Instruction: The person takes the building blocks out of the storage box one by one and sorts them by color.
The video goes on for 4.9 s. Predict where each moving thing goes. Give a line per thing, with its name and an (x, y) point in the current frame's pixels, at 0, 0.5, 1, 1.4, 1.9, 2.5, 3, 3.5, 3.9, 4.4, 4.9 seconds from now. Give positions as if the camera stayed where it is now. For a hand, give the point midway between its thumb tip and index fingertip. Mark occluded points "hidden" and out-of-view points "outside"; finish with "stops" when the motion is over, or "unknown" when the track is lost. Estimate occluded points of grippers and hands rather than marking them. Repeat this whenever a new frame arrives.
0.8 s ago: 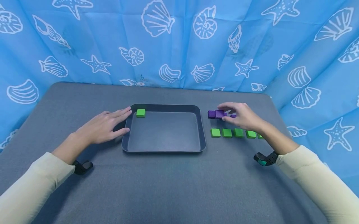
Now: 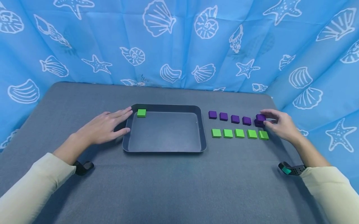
purple block: (261, 118) (270, 123) stops
right hand: (265, 117) (275, 121) (272, 118) (245, 102) (194, 99) (160, 110) (149, 115) (144, 115) stops

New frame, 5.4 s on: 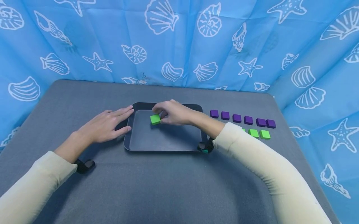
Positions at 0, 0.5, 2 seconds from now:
green block: (155, 119) (193, 118) (276, 134)
right hand: (160, 117) (198, 117) (282, 132)

